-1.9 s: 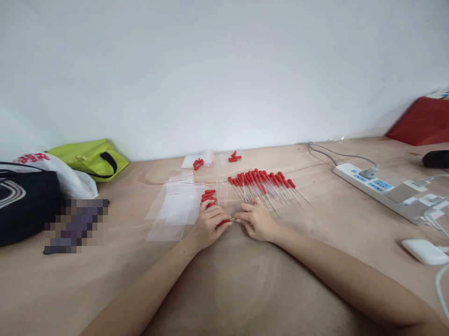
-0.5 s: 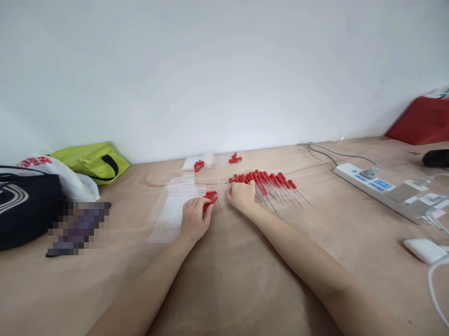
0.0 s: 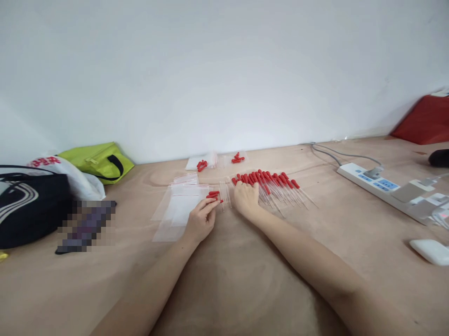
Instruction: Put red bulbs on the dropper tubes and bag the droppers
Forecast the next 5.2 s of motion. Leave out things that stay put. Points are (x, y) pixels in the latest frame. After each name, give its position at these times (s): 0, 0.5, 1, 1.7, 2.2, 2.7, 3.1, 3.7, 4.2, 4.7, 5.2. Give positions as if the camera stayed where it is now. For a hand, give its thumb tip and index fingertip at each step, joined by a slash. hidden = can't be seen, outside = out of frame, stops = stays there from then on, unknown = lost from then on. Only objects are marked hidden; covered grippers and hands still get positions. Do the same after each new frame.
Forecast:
red rubber bulb: (219, 202) (224, 205) (226, 207) (231, 217) (230, 220) (229, 222) (226, 208) (231, 179) stops
clear dropper tube: (232, 196) (239, 204) (238, 206) (239, 214) (240, 217) (240, 220) (239, 213) (235, 190) stops
red rubber bulb: hidden hidden hidden hidden hidden hidden hidden (210, 205) (210, 206) (218, 202) (226, 208)
clear dropper tube: hidden hidden hidden hidden hidden hidden hidden hidden (226, 198) (227, 199) (239, 206)
left hand: (215, 207)/(222, 203) (222, 208)/(227, 201) (224, 210)/(230, 205) (231, 218)/(233, 219) (232, 221)/(234, 222) (234, 222)/(236, 223) (230, 213)/(227, 203) (213, 206)/(214, 204) (213, 206)/(211, 206) (214, 203)/(216, 202) (226, 211)/(230, 208)
right hand: (239, 190)/(238, 192) (260, 210)/(243, 203) (255, 211)/(239, 205) (247, 213)/(242, 214) (249, 215)/(242, 217) (245, 218)/(242, 220) (242, 215)/(243, 215) (235, 189)/(235, 187) (230, 193)/(234, 196) (231, 194)/(235, 196) (250, 211)/(244, 208)

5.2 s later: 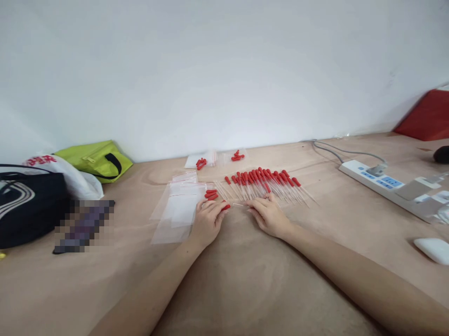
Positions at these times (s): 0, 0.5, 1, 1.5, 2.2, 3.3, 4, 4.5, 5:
red rubber bulb: (226, 207) (228, 214) (231, 218) (228, 223) (231, 197) (227, 180) stops
clear dropper tube: (239, 205) (238, 212) (240, 215) (240, 221) (244, 202) hidden (236, 192) stops
red rubber bulb: hidden hidden hidden hidden (215, 200) (212, 201) (216, 203) (225, 209) (228, 216)
clear dropper tube: hidden hidden hidden hidden hidden (226, 197) (240, 208) (239, 208) (238, 214)
left hand: (226, 210)/(230, 207) (229, 214)/(231, 216) (232, 218)/(233, 220) (234, 223)/(233, 224) (222, 207)/(218, 202) (213, 203)/(214, 203) (217, 205)/(218, 204) (226, 210)/(227, 209) (230, 216)/(232, 217)
right hand: (250, 210)/(244, 206) (249, 211)/(241, 212) (253, 212)/(242, 213) (245, 219)/(242, 223) (244, 203)/(245, 208) (225, 200)/(230, 202) (242, 210)/(247, 208) (245, 207)/(247, 209) (245, 211)/(245, 214)

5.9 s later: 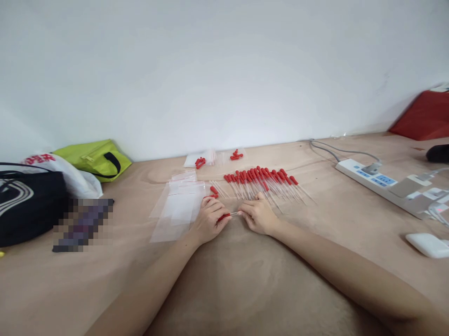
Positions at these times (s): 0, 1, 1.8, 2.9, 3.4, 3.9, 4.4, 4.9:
red rubber bulb: (224, 217) (225, 178) (222, 180) (222, 180) (222, 180) (222, 180) (222, 180) hidden
clear dropper tube: (236, 214) (231, 187) hidden (231, 191) (231, 191) (231, 191) hidden hidden
red rubber bulb: hidden (209, 199) (206, 199) (224, 205) (229, 209) (228, 213) (226, 190) (224, 178)
clear dropper tube: hidden hidden (222, 192) (237, 203) (239, 207) (239, 210) (239, 196) (231, 188)
left hand: (231, 216)/(229, 218) (211, 200)/(212, 197) (208, 199)/(211, 197) (227, 207)/(230, 206) (230, 210)/(233, 211) (233, 213)/(233, 214) (219, 200)/(218, 196) (210, 200)/(212, 198)
right hand: (239, 212)/(241, 216) (229, 185)/(229, 183) (227, 188)/(230, 187) (248, 206)/(240, 203) (249, 206)/(242, 206) (247, 209)/(242, 212) (242, 199)/(243, 201) (230, 184)/(232, 183)

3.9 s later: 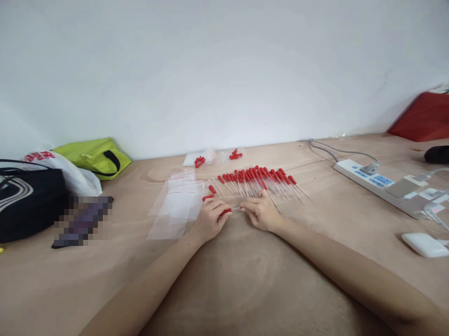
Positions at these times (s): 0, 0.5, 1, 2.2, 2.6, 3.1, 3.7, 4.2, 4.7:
red rubber bulb: (226, 212) (224, 189) (223, 177) (220, 178) (220, 178) (220, 178) (220, 178) hidden hidden
clear dropper tube: (236, 209) (237, 195) (229, 187) (229, 189) (229, 189) (229, 189) (229, 189) hidden hidden
red rubber bulb: (208, 197) (208, 197) (206, 198) (221, 202) (223, 206) (227, 212) (226, 215) (226, 186) (225, 178)
clear dropper tube: hidden hidden hidden (237, 200) (236, 205) (238, 210) (237, 213) (239, 192) (231, 186)
left hand: (231, 212)/(231, 212) (217, 199)/(217, 195) (208, 199)/(211, 197) (220, 203)/(225, 200) (224, 206)/(228, 206) (229, 212)/(230, 214) (231, 214)/(231, 216) (217, 200)/(215, 193) (212, 202)/(211, 192)
right hand: (245, 208)/(240, 211) (241, 198)/(242, 200) (229, 183)/(231, 182) (254, 204)/(242, 197) (248, 206)/(240, 205) (246, 208)/(246, 210) (244, 212)/(242, 215) (241, 194)/(244, 197) (233, 183)/(232, 184)

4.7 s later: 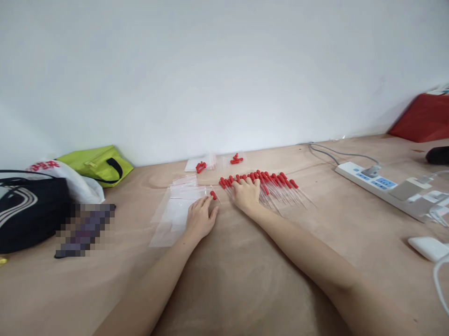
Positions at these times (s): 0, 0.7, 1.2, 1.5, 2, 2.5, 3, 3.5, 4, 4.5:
red rubber bulb: (213, 195) (210, 199) (214, 200) (224, 206) (226, 209) (230, 218) (229, 219) (228, 220) (242, 185) (251, 179)
clear dropper tube: (218, 196) (219, 199) (240, 211) (243, 206) (238, 208) (240, 215) (240, 217) (238, 218) (250, 194) (256, 189)
left hand: (215, 207)/(214, 197) (208, 205)/(213, 198) (215, 201)/(216, 200) (224, 208)/(227, 205) (227, 210)/(230, 210) (233, 217)/(233, 219) (233, 219)/(233, 220) (234, 219)/(232, 219) (218, 205)/(210, 194) (206, 208)/(200, 199)
right hand: (235, 188)/(234, 189) (223, 201)/(227, 203) (246, 212)/(251, 213) (250, 207)/(252, 209) (244, 209)/(245, 211) (245, 212)/(246, 215) (245, 214)/(246, 218) (241, 216)/(241, 220) (250, 194)/(249, 194) (252, 183)/(254, 185)

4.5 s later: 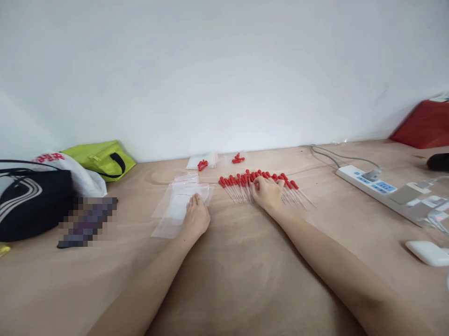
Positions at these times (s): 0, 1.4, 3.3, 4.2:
clear zip bag: (199, 198) (236, 223) hidden (239, 223)
dropper with red bulb: hidden hidden (283, 192) (262, 208)
left hand: (206, 205)/(200, 196) (232, 241)/(238, 220) unknown
right hand: (253, 182)/(255, 185) (255, 235)/(250, 223) (275, 196)/(275, 186) (258, 212)/(258, 207)

